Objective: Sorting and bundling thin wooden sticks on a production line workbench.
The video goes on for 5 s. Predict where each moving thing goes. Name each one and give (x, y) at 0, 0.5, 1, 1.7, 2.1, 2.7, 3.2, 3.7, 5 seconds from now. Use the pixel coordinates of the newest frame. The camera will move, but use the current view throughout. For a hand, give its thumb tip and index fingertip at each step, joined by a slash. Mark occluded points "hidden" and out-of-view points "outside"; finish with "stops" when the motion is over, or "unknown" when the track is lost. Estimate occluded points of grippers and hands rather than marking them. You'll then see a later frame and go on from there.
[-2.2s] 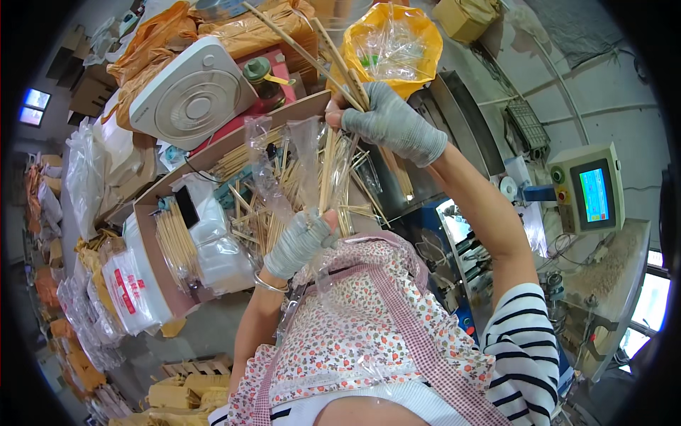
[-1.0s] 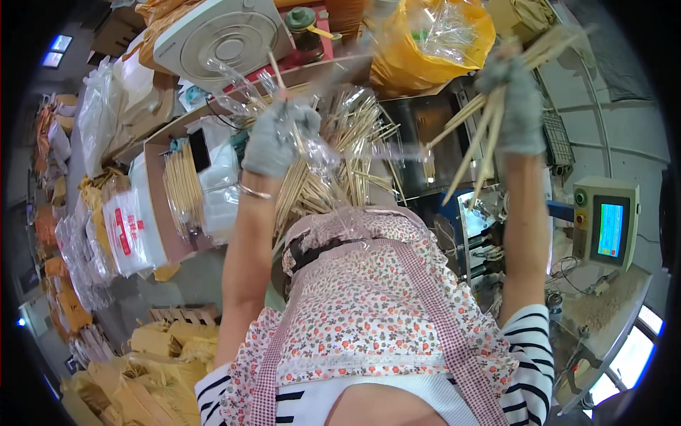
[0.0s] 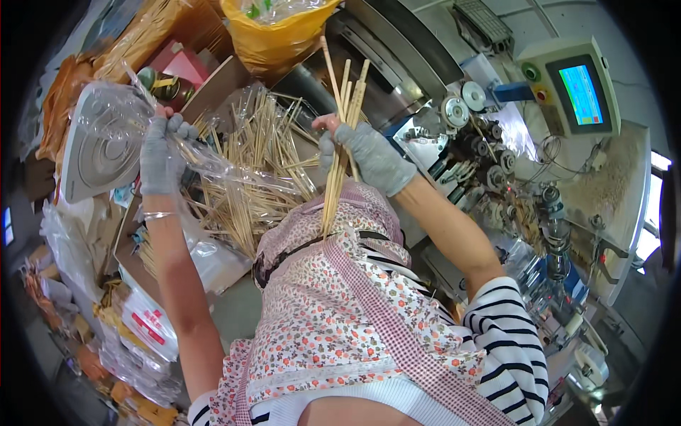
bundle of bare wooden sticks: (343, 144) (372, 110) (368, 81) (282, 86) (286, 101) (356, 107) hidden hidden hidden
strip of clear plastic wrapper: hidden hidden hidden hidden hidden hidden (275, 259) (258, 262) outside
left hand: (162, 104)/(171, 110) outside outside (187, 141)/(230, 100) (200, 161)/(235, 124) (322, 306)/(328, 303) (271, 258)/(276, 249) (256, 260)/(259, 249) (307, 222)/(313, 213)
right hand: (333, 125)/(318, 132) (371, 111)/(360, 111) (363, 77)/(356, 67) (272, 87)/(262, 75) (275, 112)/(266, 105) (357, 102)/(361, 90) (291, 225)/(284, 223) (270, 233)/(264, 229) outside

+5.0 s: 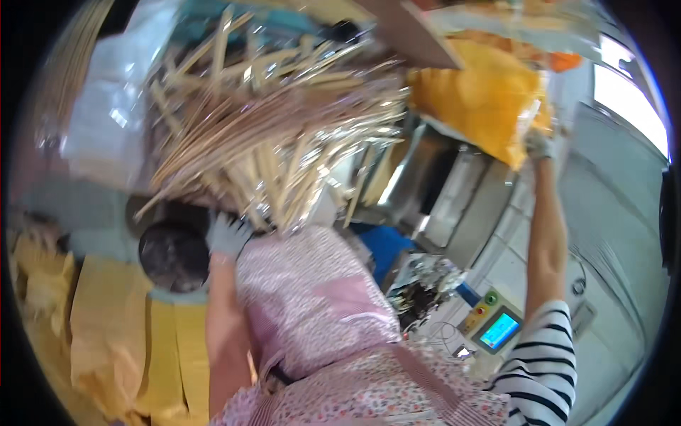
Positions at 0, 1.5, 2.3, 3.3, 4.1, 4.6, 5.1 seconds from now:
pair of wooden chopsticks: hidden (417, 228) (471, 249) (497, 290) (468, 293) (517, 212) (338, 190)
left hand: (224, 212)/(237, 209) (336, 308)/(334, 312) (342, 310)/(340, 290) (437, 321)/(433, 298) (418, 322)/(411, 303) (318, 302)/(317, 286) (219, 261)/(234, 263)
right hand: (503, 137)/(503, 137) (486, 196)/(451, 191) (566, 216)/(554, 198) (576, 248)/(563, 229) (524, 289)/(527, 246) (551, 214)/(551, 205) (332, 200)/(340, 200)

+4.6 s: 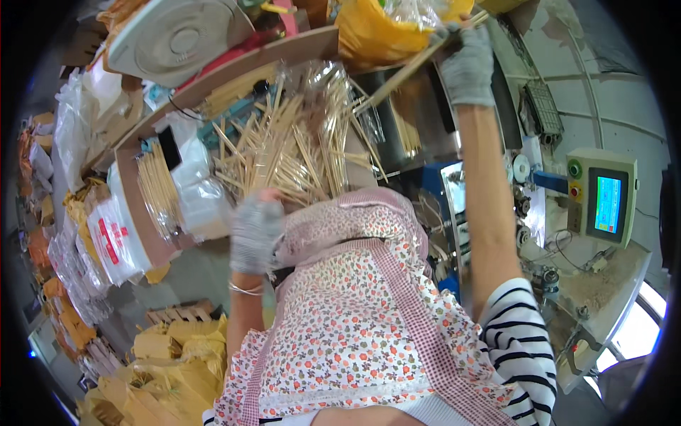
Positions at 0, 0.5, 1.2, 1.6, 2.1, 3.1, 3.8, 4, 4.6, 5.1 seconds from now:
pair of wooden chopsticks: (420, 60) (377, 156) (354, 160) (363, 149) (358, 172) (316, 141) (307, 145) (305, 146) (294, 152) (291, 147)
bunch of plastic-wrapped sticks: hidden hidden hidden hidden (262, 136) (245, 123) (224, 99) (231, 100) (233, 139) (183, 149)
left hand: (263, 199)/(270, 195) (262, 219)/(272, 219) (332, 143)/(340, 152) (260, 194)/(251, 195) (267, 156)/(258, 147) (242, 129)/(243, 126) (228, 86)/(239, 88) (237, 89)/(254, 93) (192, 77)/(213, 82) (148, 108)/(163, 106)
right hand: (457, 25)/(447, 20) (376, 165)/(384, 162) (356, 165)/(358, 174) (367, 170)/(373, 160) (358, 180)/(358, 173) (297, 158)/(298, 144) (313, 177)/(312, 172) (311, 181)/(312, 180) (266, 168)/(277, 190) (263, 167)/(278, 181)

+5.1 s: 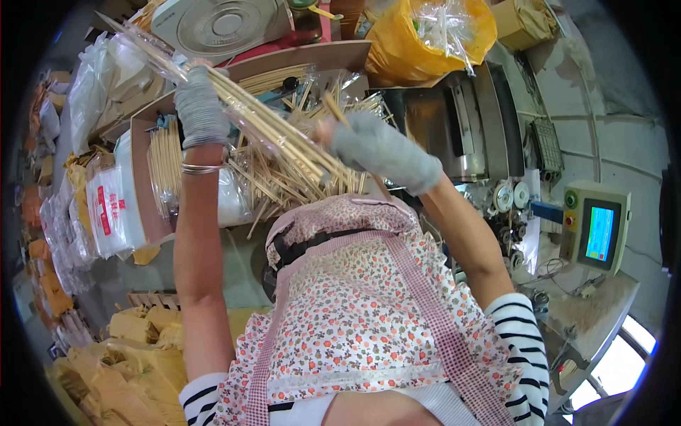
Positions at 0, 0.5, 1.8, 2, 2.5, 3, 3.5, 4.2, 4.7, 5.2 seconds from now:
pair of wooden chopsticks: (346, 126) (455, 175) hidden hidden hidden hidden hidden hidden hidden hidden
bunch of plastic-wrapped sticks: (234, 104) (152, 107) (267, 80) (240, 81) (247, 87) (262, 107) (239, 103) (247, 80) (186, 94) (275, 61)
handful of bare wooden sticks: hidden (417, 126) (404, 86) (408, 112) (405, 111) (427, 90) (446, 110) (392, 136) (415, 146) (389, 136)
left hand: (204, 60)/(218, 63) (142, 78)/(146, 81) (255, 18)/(266, 25) (202, 43)/(211, 43) (203, 63)/(214, 61) (237, 89)/(245, 90) (216, 70)/(225, 72) (206, 45)/(225, 51) (155, 74)/(154, 76) (289, 43)/(296, 46)
right hand: (318, 136)/(324, 155) (436, 169)/(431, 175) (389, 91)/(378, 105) (403, 114)/(388, 126) (376, 114)/(380, 108) (421, 73)/(406, 71) (431, 112)/(424, 105) (356, 155)/(352, 155) (383, 169)/(383, 178) (367, 157)/(363, 154)

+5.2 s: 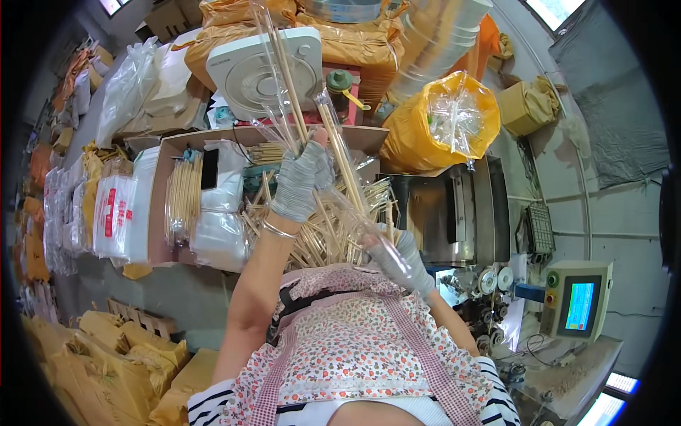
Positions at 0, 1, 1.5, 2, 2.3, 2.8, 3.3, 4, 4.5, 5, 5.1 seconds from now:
bunch of plastic-wrapped sticks: (309, 149) (346, 191) (351, 188) (363, 209) (285, 170) (293, 153) (318, 153) (358, 165) (283, 162) (369, 180) (372, 180)
handful of bare wooden sticks: (388, 226) (415, 140) (420, 136) (466, 114) (465, 186) (358, 221) (351, 207) (429, 147) (478, 152) (452, 156) (455, 157)
left hand: (322, 136)/(327, 139) (349, 196)/(352, 214) (342, 199)/(348, 224) (362, 222)/(359, 235) (271, 128)/(280, 138) (296, 132)/(307, 146) (333, 163)/(336, 165) (349, 193)/(332, 180) (290, 191)/(291, 197) (376, 207)/(381, 213) (377, 212)/(381, 219)
right hand: (369, 242)/(365, 238) (399, 127)/(386, 130) (383, 132)/(388, 137) (493, 97)/(490, 95) (450, 176)/(448, 169) (351, 238)/(346, 228) (351, 226)/(353, 216) (417, 118)/(414, 116) (476, 124)/(469, 120) (447, 134)/(440, 136) (450, 133)/(442, 137)

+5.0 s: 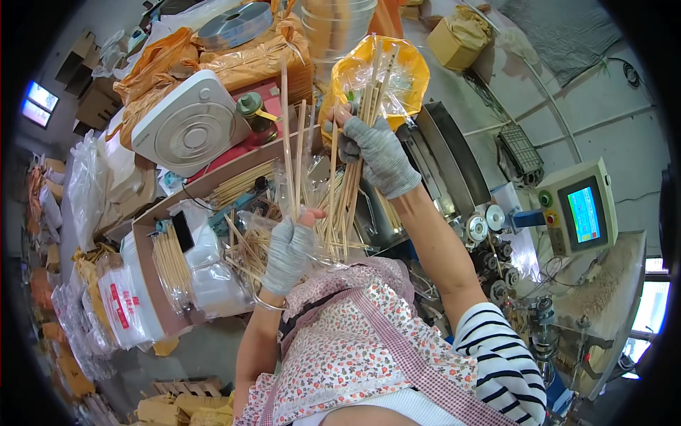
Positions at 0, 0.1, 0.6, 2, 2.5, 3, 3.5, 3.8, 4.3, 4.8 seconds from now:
bunch of plastic-wrapped sticks: (295, 192) (298, 191) (297, 197) (329, 222) (332, 216) (328, 217) (325, 222) (322, 235) (286, 229) (255, 242)
handful of bare wooden sticks: (360, 133) (363, 133) (362, 140) (364, 160) (391, 133) (377, 131) (376, 142) (379, 138) (370, 154) (407, 115)
left hand: (311, 215)/(322, 217) (314, 219)/(325, 222) (314, 225)/(325, 232) (322, 246)/(319, 250) (324, 255)/(325, 257) (323, 251)/(318, 266) (324, 255)/(315, 267) (313, 259)/(310, 272) (292, 240)/(301, 260) (256, 241)/(267, 249)
right hand: (343, 115)/(339, 119) (346, 111)/(342, 119) (341, 122)/(333, 127) (339, 177)/(341, 173) (378, 98)/(366, 114) (362, 107)/(348, 113) (354, 128)/(337, 137) (386, 85)/(366, 91) (357, 129)/(344, 137) (417, 73)/(410, 80)

